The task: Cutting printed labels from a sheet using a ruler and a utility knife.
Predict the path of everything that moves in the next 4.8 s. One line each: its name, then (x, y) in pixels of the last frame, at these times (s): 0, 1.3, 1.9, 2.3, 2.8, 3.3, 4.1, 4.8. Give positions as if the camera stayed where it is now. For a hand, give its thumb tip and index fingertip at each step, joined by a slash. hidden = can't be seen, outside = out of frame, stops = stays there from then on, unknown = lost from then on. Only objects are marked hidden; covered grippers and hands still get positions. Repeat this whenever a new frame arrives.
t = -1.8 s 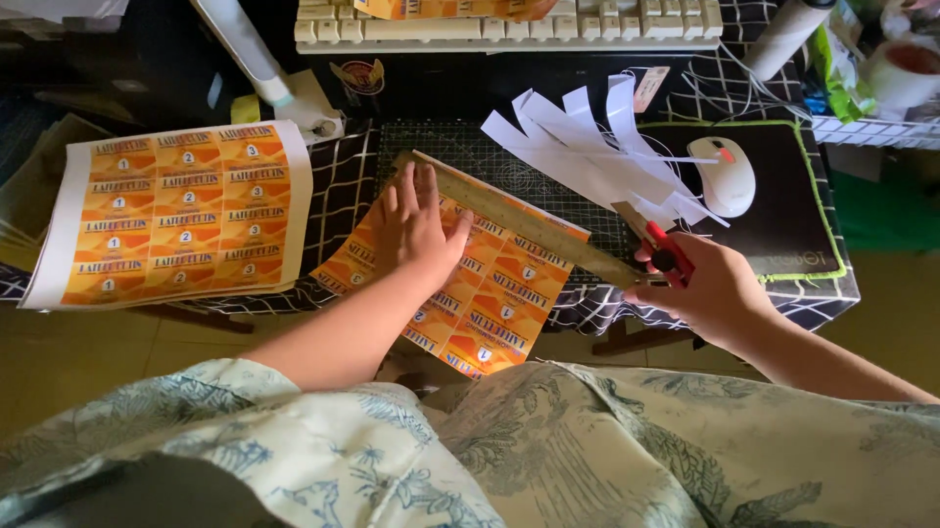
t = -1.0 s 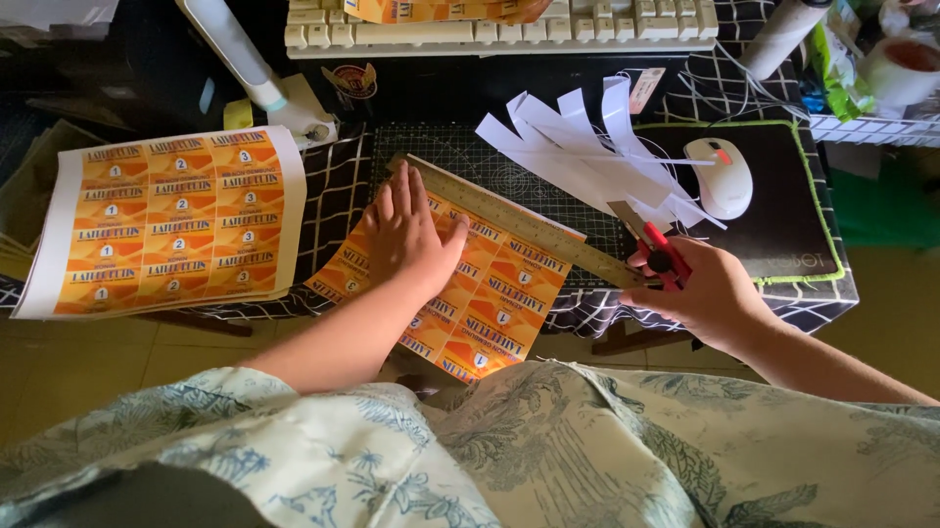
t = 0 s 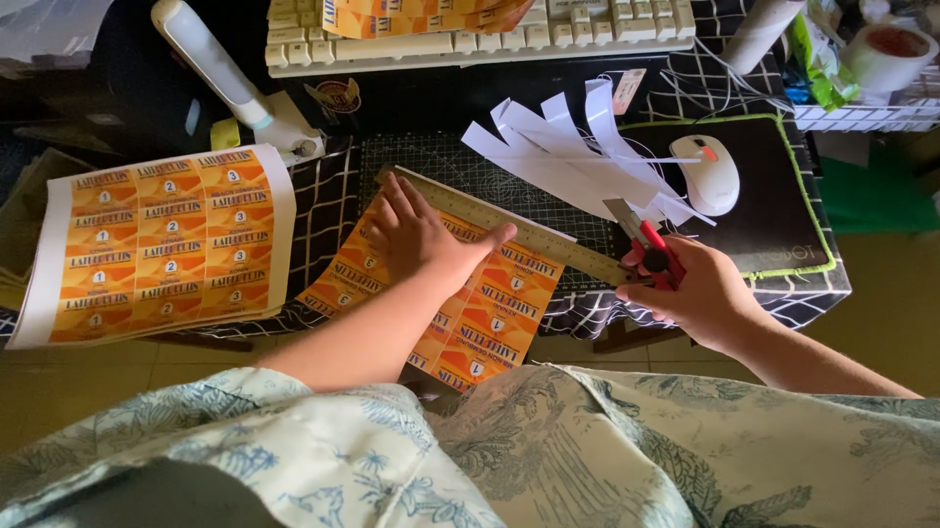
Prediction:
metal ruler: (511, 230) (511, 233) (495, 237) (492, 232) (494, 241) (504, 226) (496, 224) (508, 221)
red utility knife: (655, 249) (658, 254) (443, 168) (424, 167) (450, 190) (646, 258) (623, 163) (617, 223)
trimmed orange label sheet: (436, 282) (434, 283) (419, 284) (416, 282) (419, 289) (430, 284) (420, 277) (429, 277)
left hand: (516, 225)/(403, 175) (519, 232)/(403, 176) (503, 238)/(410, 170) (493, 227)/(400, 168) (507, 249)/(392, 179) (509, 234)/(395, 174) (480, 277)/(437, 221) (488, 284)/(471, 236)
right hand: (625, 296)/(633, 268) (621, 294)/(629, 268) (432, 170)/(429, 156) (420, 169)/(413, 163) (441, 194)/(438, 189) (657, 274)/(631, 254) (614, 183)/(619, 168) (595, 265)/(614, 245)

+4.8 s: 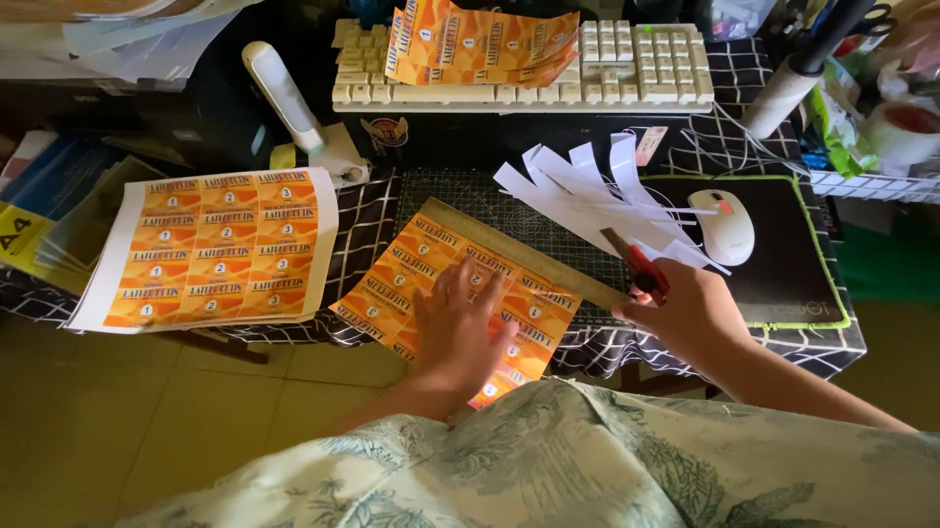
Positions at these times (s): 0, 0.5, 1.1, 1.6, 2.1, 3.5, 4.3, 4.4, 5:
metal ruler: (538, 261) (559, 252) (547, 238) (510, 270) (511, 271) (512, 276) stops
red utility knife: (643, 271) (652, 283) (644, 271) (608, 274) (632, 300) stops
trimmed orange label sheet: (458, 308) (426, 285) (449, 290) (463, 276) stops
left hand: (514, 320)/(501, 272) (448, 295)/(429, 247) (458, 319)/(453, 262) (458, 282)/(434, 230) (458, 277)/(426, 226) (498, 268)/(424, 223) (515, 284)/(425, 221) stops
right hand: (620, 310)/(639, 292) (637, 315)/(645, 310) (619, 305)/(621, 300) (586, 303)/(598, 279) (607, 341)/(628, 315) (601, 347)/(624, 317) (603, 345)/(624, 323) (605, 345)/(626, 323) (600, 340)/(617, 323)

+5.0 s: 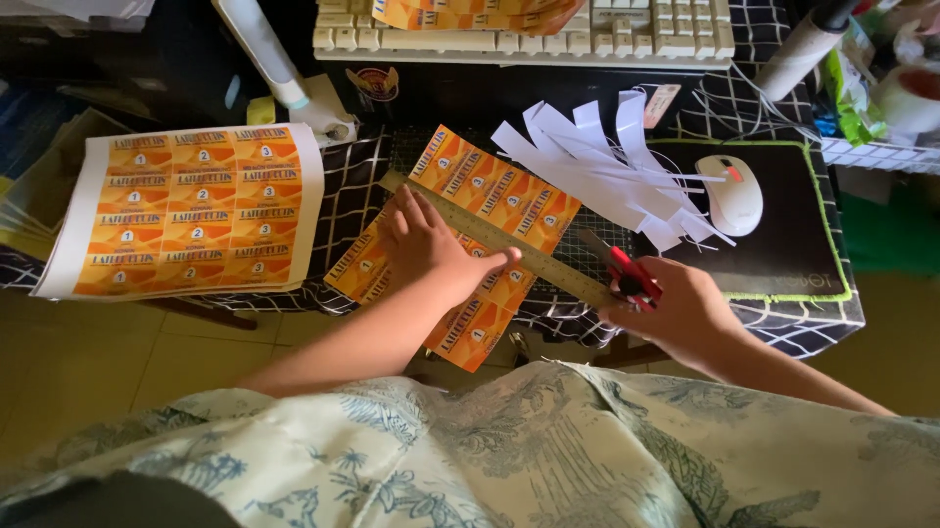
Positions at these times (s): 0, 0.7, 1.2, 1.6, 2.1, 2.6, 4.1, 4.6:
metal ruler: (508, 246) (507, 249) (508, 249) (510, 252) (512, 253) (514, 252) (539, 243) (530, 251)
red utility knife: (630, 273) (448, 186) (448, 189) (512, 232) (638, 229) (557, 183) (666, 278) (636, 294)
trimmed orange label sheet: (454, 248) (448, 255) (449, 255) (451, 257) (458, 258) (440, 287) (471, 281) (457, 283)
orange label strip numbered 3: hidden hidden hidden hidden hidden (497, 195) outside outside
left hand: (517, 252)/(419, 188) (517, 256)/(423, 191) (519, 254)/(426, 190) (518, 263)/(421, 197) (523, 256)/(424, 198) (522, 259)/(424, 200) (527, 267)/(453, 198) (494, 271)/(458, 201)
right hand: (601, 310)/(619, 293) (443, 192)/(434, 177) (444, 197)/(438, 180) (515, 242)/(515, 236) (616, 253)/(633, 255) (545, 232)/(564, 197) (623, 325)/(646, 290) (627, 319)/(624, 286)

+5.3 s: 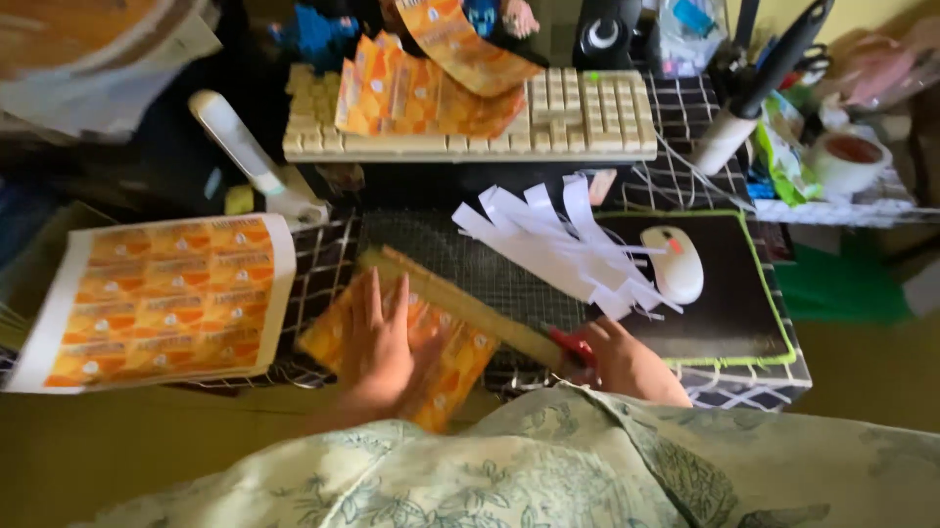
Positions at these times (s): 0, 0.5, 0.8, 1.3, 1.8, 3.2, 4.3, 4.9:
metal ruler: (477, 315) (491, 287) (495, 286) (494, 288) (495, 286) (498, 284) (484, 285) (488, 290)
red utility knife: (574, 348) (599, 312) (619, 304) (622, 305) (624, 305) (620, 307) (437, 219) (460, 242)
trimmed orange label sheet: (399, 348) (427, 304) (426, 305) (423, 309) (424, 315) (428, 311) (419, 313) (420, 318)
left hand: (413, 339)/(407, 275) (454, 274)/(416, 241) (456, 281)/(414, 241) (454, 284)/(413, 241) (458, 280)/(417, 237) (501, 281)/(415, 231) (493, 289)/(403, 219) (494, 293)/(404, 225)
right hand: (586, 371)/(580, 362) (575, 346)/(596, 326) (590, 344)/(606, 322) (594, 349)/(608, 324) (595, 351)/(610, 325) (593, 355)/(605, 319) (428, 225)/(424, 209) (455, 252)/(452, 237)

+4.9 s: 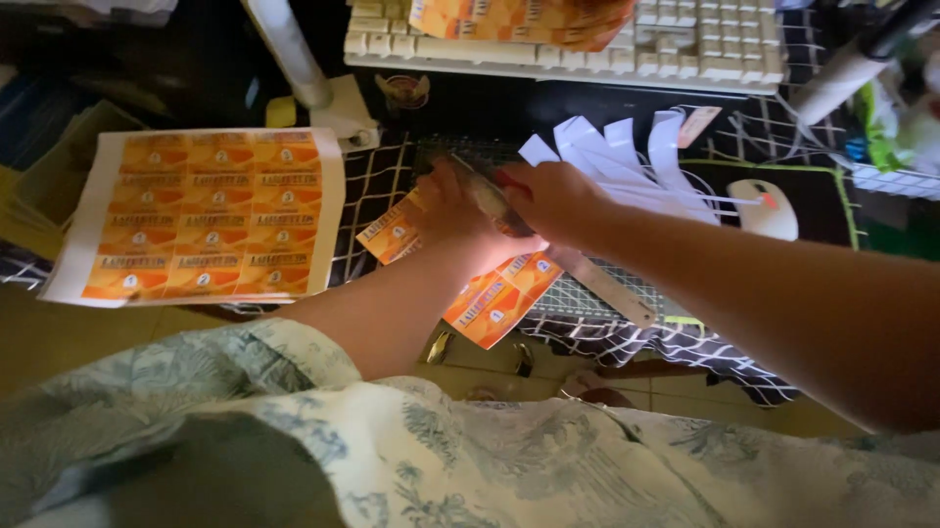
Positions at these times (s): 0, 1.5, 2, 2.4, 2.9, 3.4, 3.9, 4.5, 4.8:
metal ruler: (543, 238) (537, 233) (541, 243) (539, 250) (545, 232) (545, 232) (567, 248) (573, 227) (551, 229)
red utility knife: (513, 182) (482, 160) (611, 267) (648, 247) (616, 190) (731, 215) (668, 284) (669, 279) (643, 270)
trimmed orange label sheet: (461, 261) (456, 257) (460, 262) (467, 260) (476, 247) (474, 241) (476, 239) (505, 207) (506, 200)
thin paper sliver: hidden hidden hidden (529, 205) (604, 180) hidden hidden hidden hidden
left hand: (545, 242)/(452, 157) (538, 232)/(449, 154) (550, 252)/(458, 172) (541, 255)/(454, 171) (505, 250)/(466, 195) (474, 275)/(445, 228) (478, 280)/(448, 231) (510, 252)/(477, 197) (516, 221)/(455, 162)
right hand: (507, 192)/(502, 176) (475, 166)/(468, 149) (599, 270)/(585, 251) (625, 268)/(641, 253) (612, 214)/(616, 194) (673, 243)/(714, 211) (639, 315)/(651, 296) (645, 307)/(651, 309) (625, 297)/(628, 292)

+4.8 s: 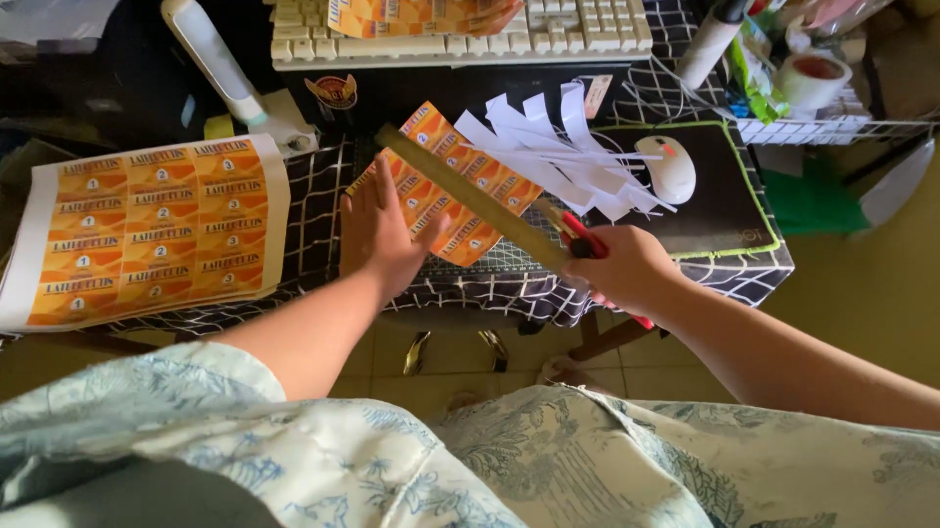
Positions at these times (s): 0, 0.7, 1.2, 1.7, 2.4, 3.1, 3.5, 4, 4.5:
metal ruler: (488, 208) (469, 218) (465, 219) (465, 220) (471, 223) (466, 222) (467, 228) stops
red utility knife: (585, 242) (571, 256) (575, 258) (587, 260) (599, 253) (601, 246) (451, 167) (410, 152) (445, 190)
left hand: (454, 205)/(388, 151) (439, 209)/(391, 168) (438, 208)/(391, 168) (456, 214)/(392, 167) (481, 228)/(395, 163) (483, 232)/(394, 162) (479, 242)/(384, 160) (467, 233)/(401, 154) (473, 240)/(398, 167)
right hand: (570, 270)/(573, 266) (555, 297)/(570, 275) (553, 300)/(576, 281) (556, 293)/(579, 271) (571, 289)/(583, 275) (570, 277)/(590, 271) (449, 176)/(448, 161) (404, 157)/(403, 145) (440, 198)/(439, 193)

